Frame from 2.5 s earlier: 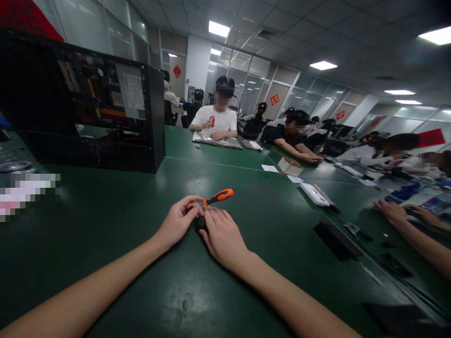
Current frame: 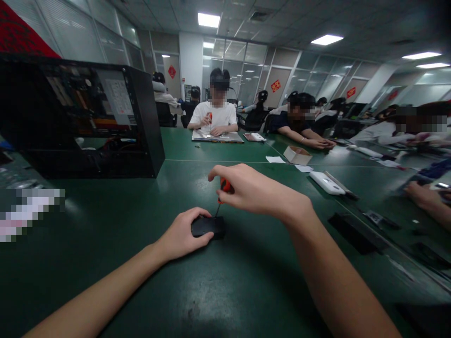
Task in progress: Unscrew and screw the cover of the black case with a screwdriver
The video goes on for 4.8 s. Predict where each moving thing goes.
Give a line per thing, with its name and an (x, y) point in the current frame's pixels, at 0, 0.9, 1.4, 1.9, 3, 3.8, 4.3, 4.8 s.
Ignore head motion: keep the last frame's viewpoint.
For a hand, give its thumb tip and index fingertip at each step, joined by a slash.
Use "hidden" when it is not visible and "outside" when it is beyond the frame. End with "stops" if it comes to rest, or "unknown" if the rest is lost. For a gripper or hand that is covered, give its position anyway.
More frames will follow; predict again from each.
orange and black screwdriver: (222, 195) (207, 210) (210, 210) (210, 208) (223, 212) (254, 213) (255, 211) (241, 222)
right hand: (223, 192)/(211, 184) (207, 209)/(199, 206) (210, 206)/(204, 206) (209, 205)/(203, 204) (211, 208)/(213, 206) (257, 196)/(264, 205) (259, 192)/(263, 205) (239, 208)/(247, 221)

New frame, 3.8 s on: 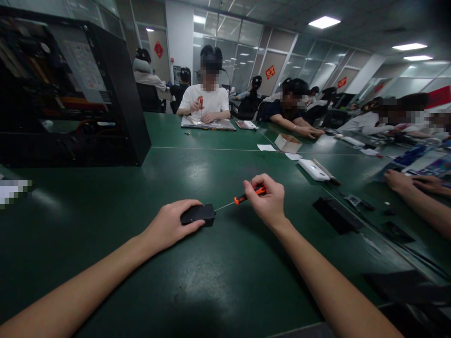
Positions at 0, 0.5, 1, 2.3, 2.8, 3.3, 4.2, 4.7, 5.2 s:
orange and black screwdriver: (241, 199) (242, 197) (229, 210) (213, 206) (205, 230) stops
black case with green circuit board: (198, 217) (199, 217) (198, 218) (198, 222) (193, 221) (189, 220) (309, 179) (301, 187) (301, 187)
flat black case cover: (198, 212) (199, 212) (198, 213) (199, 216) (182, 190) (174, 185) (204, 221) (201, 218) (208, 201)
left hand: (202, 221)/(203, 206) (203, 222)/(204, 207) (201, 222)/(203, 206) (203, 226)/(206, 211) (185, 191)/(191, 201) (176, 184)/(185, 191) (207, 229)/(210, 220) (205, 226)/(207, 211) (199, 213)/(200, 195)
right hand: (245, 182)/(252, 191) (247, 178)/(251, 191) (227, 195)/(235, 208) (216, 210)/(208, 205) (220, 207)/(217, 203) (193, 231)/(191, 207) (304, 180)/(315, 175) (222, 204)/(216, 184) (211, 210)/(203, 203)

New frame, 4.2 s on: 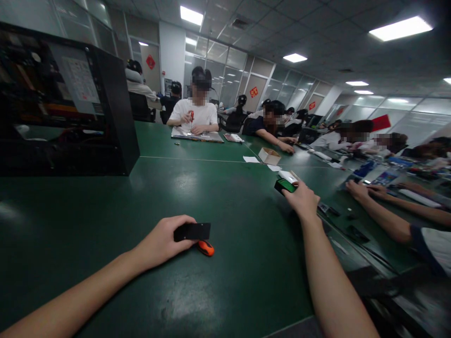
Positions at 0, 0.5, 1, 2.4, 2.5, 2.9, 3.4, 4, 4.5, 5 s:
black case with green circuit board: (288, 190) (280, 197) stops
flat black case cover: (193, 232) (190, 229) (197, 212) (283, 190) (283, 190) (284, 191) (285, 191) (288, 194) (289, 193) (280, 191)
left hand: (196, 240)/(199, 230) (194, 236)/(196, 221) (188, 224)/(189, 206) (188, 231)/(194, 227) stops
right hand: (283, 190)/(292, 186) (211, 213)/(205, 195) (200, 220)/(192, 214) (282, 192)/(282, 189) (281, 193)/(282, 189) (283, 193)/(284, 191) (284, 193)/(285, 191) (287, 199)/(291, 192) (291, 199)/(292, 198) (277, 188)/(280, 183)

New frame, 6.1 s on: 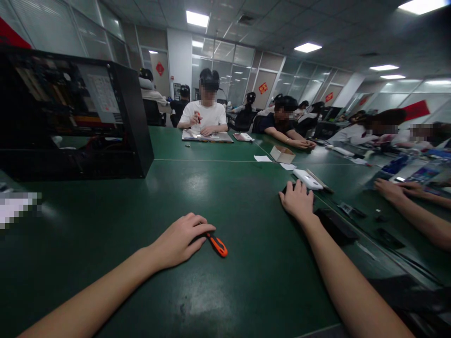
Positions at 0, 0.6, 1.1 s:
orange and black screwdriver: (211, 238) (210, 228) (206, 214)
closed black plastic case: (337, 225) (325, 222) (270, 236)
left hand: (204, 238)/(216, 231) (204, 232)/(212, 227) (199, 221)/(208, 211)
right hand: (281, 191)/(290, 182) (316, 202)/(333, 196) (280, 237)/(279, 218)

